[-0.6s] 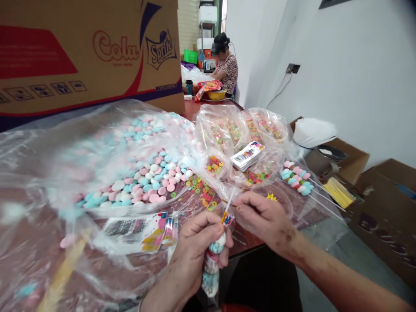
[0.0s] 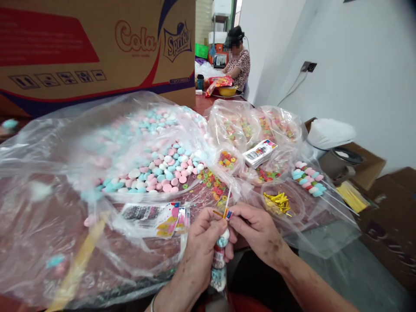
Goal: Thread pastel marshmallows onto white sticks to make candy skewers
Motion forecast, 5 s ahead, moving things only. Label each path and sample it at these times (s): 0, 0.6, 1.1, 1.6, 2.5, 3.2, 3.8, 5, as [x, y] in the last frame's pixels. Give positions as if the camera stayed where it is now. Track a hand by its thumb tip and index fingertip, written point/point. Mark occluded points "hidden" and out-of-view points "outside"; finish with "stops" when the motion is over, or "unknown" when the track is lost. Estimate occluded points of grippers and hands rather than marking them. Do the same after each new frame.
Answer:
wrapped marshmallow skewer: [220, 256] [211, 248] [191, 269] [196, 208] [169, 209] hidden hidden hidden
clear printed candy wrapper: hidden hidden hidden hidden hidden [152, 224] [160, 224] [200, 228]
left hand: [228, 219]/[225, 228] [225, 219]/[220, 228] [216, 252]/[222, 258] [222, 219]/[223, 237] [175, 227]/[171, 216] [101, 270]/[98, 262] [164, 216]/[157, 218] [200, 220]/[196, 231]
right hand: [230, 217]/[230, 232] [227, 231]/[220, 227] [223, 246]/[215, 247] [222, 189]/[219, 194] [168, 253]/[170, 269] [204, 237]/[200, 248] [205, 240]/[200, 251] [215, 214]/[221, 227]

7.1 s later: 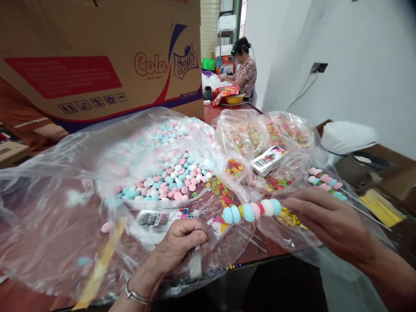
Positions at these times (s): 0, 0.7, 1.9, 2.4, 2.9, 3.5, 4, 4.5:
mostly blue marshmallow skewer: [252, 211] [248, 211] [248, 213] [246, 220] [249, 215] [251, 218] stops
left hand: [207, 234]/[207, 246] [205, 232]/[200, 247] [204, 232]/[197, 246] [210, 241]/[199, 250] [207, 239]/[206, 261] [207, 236]/[200, 258] [204, 240]/[202, 259] [204, 239]/[203, 262]
right hand: [298, 212]/[283, 206] [290, 209]/[276, 205] [288, 205]/[273, 203] [286, 207]/[272, 207] [292, 208]/[278, 206] [293, 209]/[280, 209] [297, 210]/[284, 207] [296, 213]/[280, 210]

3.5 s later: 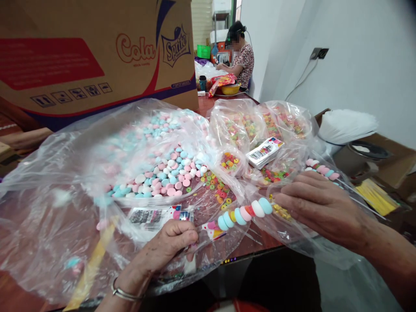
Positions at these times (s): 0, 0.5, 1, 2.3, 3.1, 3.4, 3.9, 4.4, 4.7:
mostly blue marshmallow skewer: [245, 213] [247, 212] [245, 215] [231, 227] [230, 230] [219, 249] [219, 252] [215, 245] [214, 254]
clear printed candy wrapper: [196, 239] [195, 242] [194, 243] [203, 245] [203, 252] [202, 273] [213, 257] [212, 249] [210, 264]
left hand: [199, 233]/[192, 255] [195, 239]/[194, 257] [196, 238]/[195, 260] [207, 232]/[200, 250] [212, 251]/[212, 256] [228, 254]/[226, 257] [234, 276]/[228, 254] [235, 262]/[230, 245] [243, 247]/[238, 240]
right hand: [288, 204]/[274, 204] [292, 205]/[278, 202] [291, 208]/[275, 205] [268, 212]/[257, 212] [262, 214]/[259, 221] [247, 231]/[249, 237] [246, 227]/[246, 232] [239, 227]/[243, 232] [228, 237]/[225, 231]

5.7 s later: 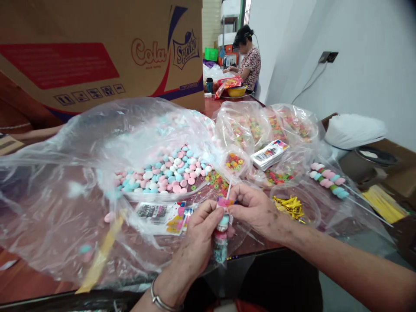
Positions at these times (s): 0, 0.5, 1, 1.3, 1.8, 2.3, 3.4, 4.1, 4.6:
mostly blue marshmallow skewer: [221, 237] [209, 255] [204, 230] [201, 222] [198, 211] [201, 213] [221, 228] hidden hidden
clear printed candy wrapper: [221, 237] [207, 259] [202, 233] [200, 225] [198, 214] [200, 216] [220, 232] hidden hidden
gold twist tie: hidden hidden hidden hidden hidden [281, 188] [229, 195] [223, 172] [212, 174]
left hand: [225, 206]/[224, 216] [228, 224]/[235, 240] [232, 204]/[227, 218] [235, 192]/[236, 194] [209, 186]/[203, 192] [212, 188]/[206, 194] [234, 198]/[230, 203] [224, 185]/[227, 187] [199, 164]/[215, 183]
right hand: [226, 209]/[227, 203] [232, 219]/[228, 227] [232, 202]/[227, 201] [241, 181]/[242, 187] [285, 201]/[285, 205] [287, 190]/[288, 196] [235, 204]/[233, 206] [227, 170]/[227, 177] [222, 178]/[223, 186]

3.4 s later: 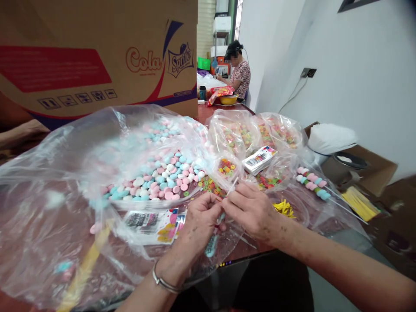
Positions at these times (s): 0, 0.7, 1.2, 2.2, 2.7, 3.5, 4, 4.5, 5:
clear printed candy wrapper: hidden hidden hidden [148, 234] [158, 229] [173, 214] [192, 208] [197, 214] [206, 224]
gold twist tie: [222, 201] [217, 178] [207, 180] hidden hidden hidden hidden hidden hidden
left hand: [227, 204]/[224, 209] [218, 191]/[221, 192] [193, 171]/[209, 189] [107, 255]/[100, 249] [157, 219]/[157, 227] [170, 205]/[171, 213] [199, 209]/[198, 217] [206, 211]/[199, 213] [210, 208]/[210, 218]
right hand: [228, 210]/[227, 211] [221, 176]/[220, 183] [216, 184]/[217, 192] [231, 198]/[231, 209] [229, 206]/[227, 215] [192, 218]/[193, 200] [207, 200]/[208, 206] [213, 195]/[226, 205] [225, 194]/[235, 206]

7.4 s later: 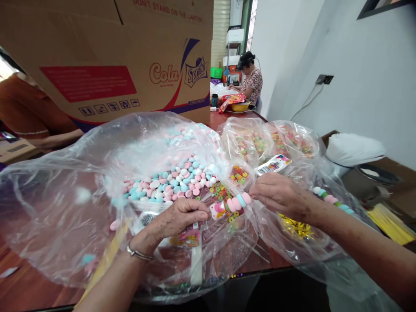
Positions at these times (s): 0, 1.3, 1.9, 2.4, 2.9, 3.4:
mostly pink marshmallow skewer: [231, 205] [224, 210] [224, 217] [221, 230] [228, 230] [222, 212]
clear printed candy wrapper: [203, 220] [202, 221] [205, 229] [210, 238] [220, 237] [206, 222]
left hand: [210, 216]/[207, 223] [217, 223]/[214, 225] [230, 236]/[227, 218] [239, 251]/[237, 221] [247, 250]/[243, 222] [210, 233]/[205, 216]
right hand: [256, 197]/[252, 200] [248, 198]/[246, 203] [245, 204]/[241, 208] [238, 215]/[235, 218] [242, 220]/[245, 228] [242, 202]/[240, 207]

